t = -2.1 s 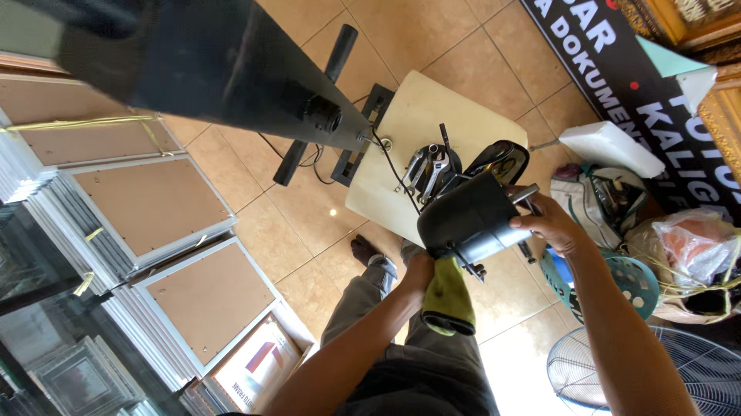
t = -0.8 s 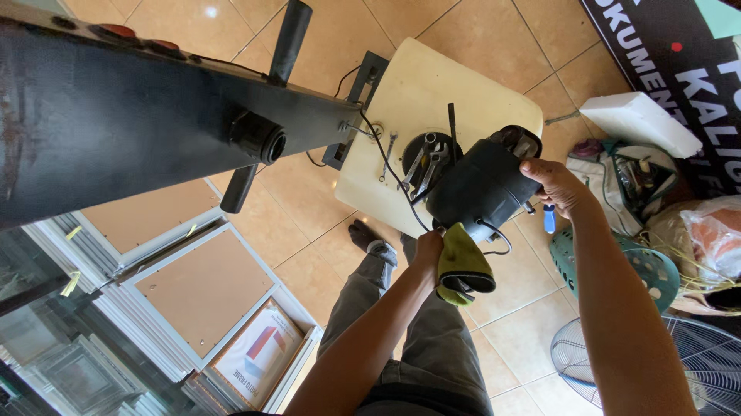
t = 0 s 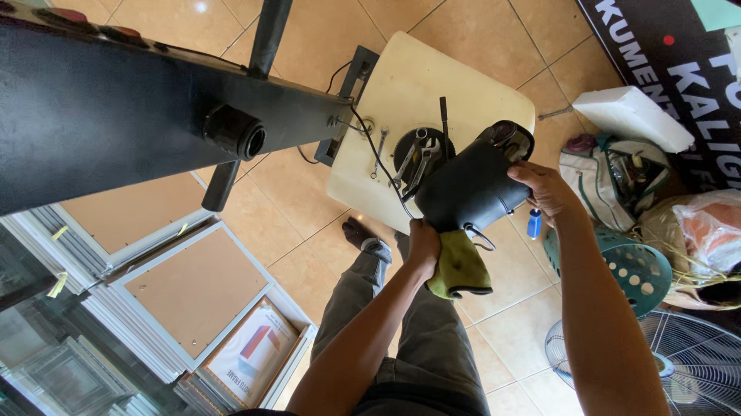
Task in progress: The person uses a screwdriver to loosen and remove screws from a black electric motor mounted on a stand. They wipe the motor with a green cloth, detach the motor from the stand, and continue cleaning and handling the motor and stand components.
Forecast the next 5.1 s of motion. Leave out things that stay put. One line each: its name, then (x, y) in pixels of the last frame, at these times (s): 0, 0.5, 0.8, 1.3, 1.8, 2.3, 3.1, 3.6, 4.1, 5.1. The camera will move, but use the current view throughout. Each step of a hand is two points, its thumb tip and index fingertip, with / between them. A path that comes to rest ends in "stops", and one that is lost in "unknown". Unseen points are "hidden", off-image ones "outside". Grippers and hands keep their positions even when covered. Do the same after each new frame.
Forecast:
black electric motor: (472, 188) (399, 250) (297, 272) (289, 238) (317, 238) (314, 241) (299, 238) (239, 309) stops
green cloth: (460, 265) (398, 327) (319, 342) (313, 284) (323, 270) (321, 268) (325, 264) (322, 258) (330, 260) (273, 260)
blue-handled screwdriver: (534, 222) (476, 269) (370, 279) (341, 257) (360, 263) (359, 263) (352, 257) (370, 236) (440, 145) (294, 247)
left hand: (425, 217)/(432, 222) (372, 274)/(369, 259) (284, 298)/(288, 289) (287, 258)/(291, 259) (306, 242)/(311, 244) (304, 240)/(310, 241) (303, 243)/(308, 243) (302, 238)/(310, 239) (312, 238)/(320, 239) (250, 223)/(255, 219)
right hand: (511, 168)/(505, 168) (454, 252)/(451, 218) (335, 260)/(339, 236) (326, 213)/(328, 223) (358, 218)/(356, 221) (355, 219)/(353, 221) (359, 211)/(353, 217) (365, 196)/(371, 191) (403, 134)/(410, 131) (270, 210)/(271, 203)

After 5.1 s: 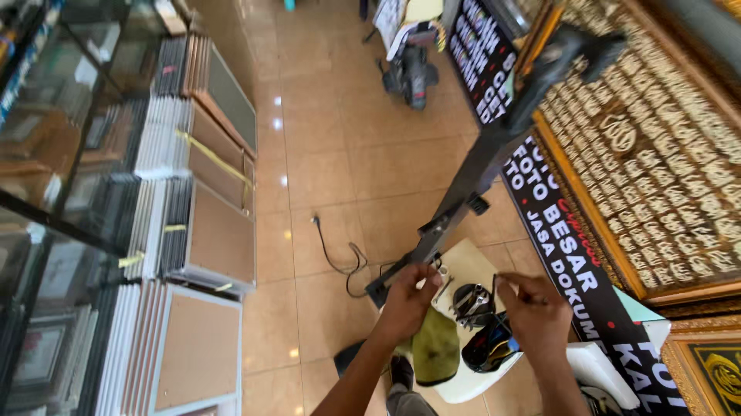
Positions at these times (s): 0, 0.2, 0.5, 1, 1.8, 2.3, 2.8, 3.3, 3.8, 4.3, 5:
green cloth: (434, 344) (448, 301) (462, 256) (455, 241) (467, 199) (483, 188) (480, 265) (470, 286) (472, 272) (465, 291) (500, 279)
blue-handled screwdriver: (512, 343) (552, 272) (679, 111) (621, 41) (594, 179) (558, 221) (546, 225) (538, 299) (482, 379) (535, 259) (539, 332)
small metal screw: hidden hidden hidden hidden hidden (482, 79) (519, 142) (523, 170) (527, 194) (530, 215) hidden
left hand: (436, 284)/(435, 282) (464, 222)/(462, 217) (471, 142)/(474, 131) (455, 130)/(453, 116) (473, 103)/(467, 86) (476, 92)/(474, 74) (502, 148)/(511, 141) (505, 189)/(504, 182) (513, 186)/(513, 191) (531, 206)/(530, 207) (564, 186)/(563, 190)
right hand: (502, 282)/(506, 275) (552, 221)/(553, 205) (589, 84)/(595, 59) (529, 65)/(523, 41) (634, 33)/(610, 32) (557, 134)/(552, 115) (528, 155)/(532, 139) (586, 187)/(571, 196) (489, 323)/(474, 334) (529, 283)/(528, 243) (562, 266)/(589, 200)

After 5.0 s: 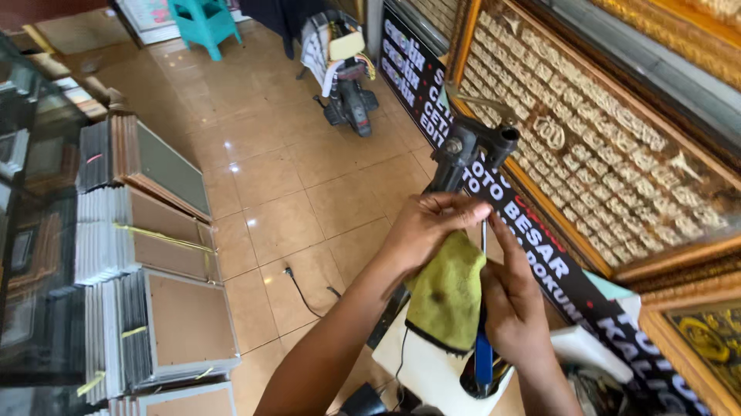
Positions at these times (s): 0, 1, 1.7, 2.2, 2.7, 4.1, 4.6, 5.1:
green cloth: (446, 292) (465, 266) (358, 311) (388, 359) (377, 348) (379, 355) (368, 357) (350, 336)
blue-handled screwdriver: (483, 329) (468, 319) (470, 301) (495, 275) (497, 276) (488, 255) (474, 255) (457, 247)
small metal screw: hidden hidden hidden hidden (541, 182) (556, 176) (547, 172) (530, 157)
left hand: (475, 210)/(479, 212) (517, 196)/(514, 215) (439, 274)/(423, 293) (477, 325)/(477, 341) (464, 306)/(478, 327) (464, 289)/(466, 305) (443, 281)/(460, 305) (423, 263)/(455, 290)
right hand: (490, 272)/(496, 218) (496, 235)/(535, 201) (527, 223)/(511, 215) (543, 214)/(528, 204) (538, 210)/(519, 210) (510, 251)/(481, 250) (496, 246)/(470, 236) (479, 239)/(455, 220)

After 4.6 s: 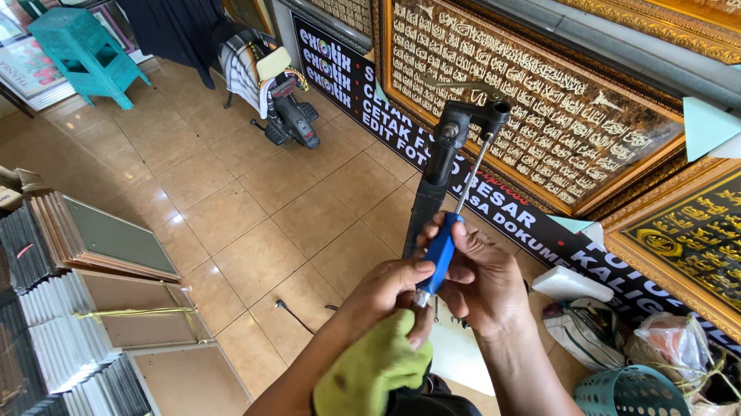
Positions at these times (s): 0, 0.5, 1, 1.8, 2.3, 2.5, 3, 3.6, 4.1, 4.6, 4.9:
green cloth: (373, 369) (349, 354) (346, 359) (339, 372) (357, 386) (358, 315) (413, 357) (417, 373) (404, 361) (392, 384) (382, 396)
blue-handled screwdriver: (446, 235) (426, 232) (428, 227) (407, 236) (413, 256) (442, 271) (414, 342) (432, 355) (480, 313) (470, 296) (470, 296)
small metal screw: (491, 135) (472, 125) (471, 124) (442, 130) (436, 139) hidden hidden hidden hidden hidden hidden
left hand: (424, 270)/(447, 286) (400, 258)/(438, 274) (405, 265)/(437, 282) (384, 272)/(417, 283) (387, 289)/(390, 295) (301, 235)/(324, 248) (403, 341)/(406, 357) (412, 363)/(413, 369) (388, 357)/(398, 355) (381, 385)/(386, 384) (380, 401)/(383, 399)
right hand: (464, 220)/(437, 217) (446, 218)/(419, 205) (451, 217)/(417, 217) (421, 223)/(399, 231) (425, 233)/(403, 247) (421, 280)/(410, 268) (408, 354)/(414, 355) (431, 368)/(435, 360) (488, 334)/(490, 314) (413, 371)/(413, 373) (378, 395)/(377, 394)

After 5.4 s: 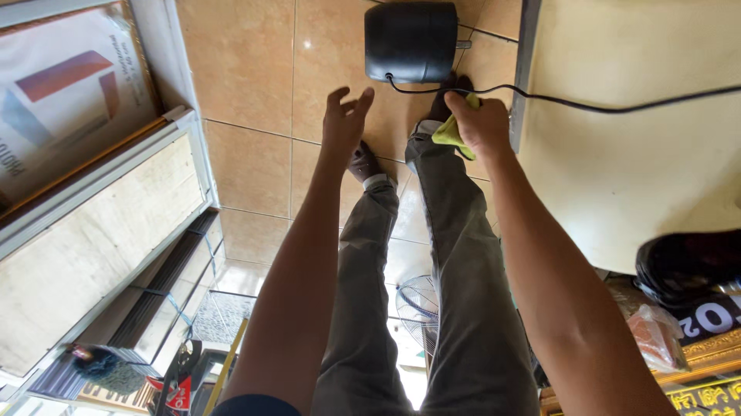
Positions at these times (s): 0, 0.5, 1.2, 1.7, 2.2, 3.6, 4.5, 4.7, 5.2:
black electric motor: (411, 42) (359, 52) (394, 275) outside hidden outside outside outside outside
green cloth: (454, 129) (397, 111) outside hidden hidden hidden hidden hidden hidden
left hand: (370, 92)/(345, 88) (324, 22)/(318, 22) (326, 237)/(369, 217) outside unknown
right hand: (451, 101)/(460, 119) (403, 88)/(407, 67) outside/(345, 389) unknown

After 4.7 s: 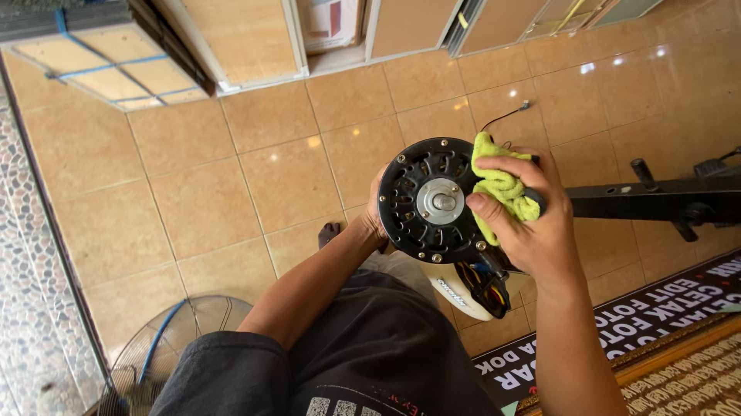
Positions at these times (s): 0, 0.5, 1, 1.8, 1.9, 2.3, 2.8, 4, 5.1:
black electric motor: (438, 200) (419, 201) (416, 222) (426, 187) (422, 186) (417, 183) (419, 184) (413, 187) (399, 189)
green cloth: (502, 185) (481, 161) (470, 197) (497, 254) (497, 253) (490, 250) (491, 250) (540, 250) (501, 245)
left hand: (406, 152)/(439, 156) (378, 175)/(408, 173) (365, 180)/(388, 183) (353, 170)/(393, 166) (352, 171)/(391, 167) (349, 170)/(390, 171) (350, 171)/(391, 170) (342, 171)/(378, 171) (349, 171)/(381, 169)
right hand: (468, 193)/(485, 161) (469, 168)/(484, 144) (467, 207)/(466, 165) (499, 231)/(494, 224) (492, 232)/(493, 219) (485, 229)/(491, 217) (481, 231)/(490, 218) (565, 231)/(561, 201) (484, 218)/(489, 209)

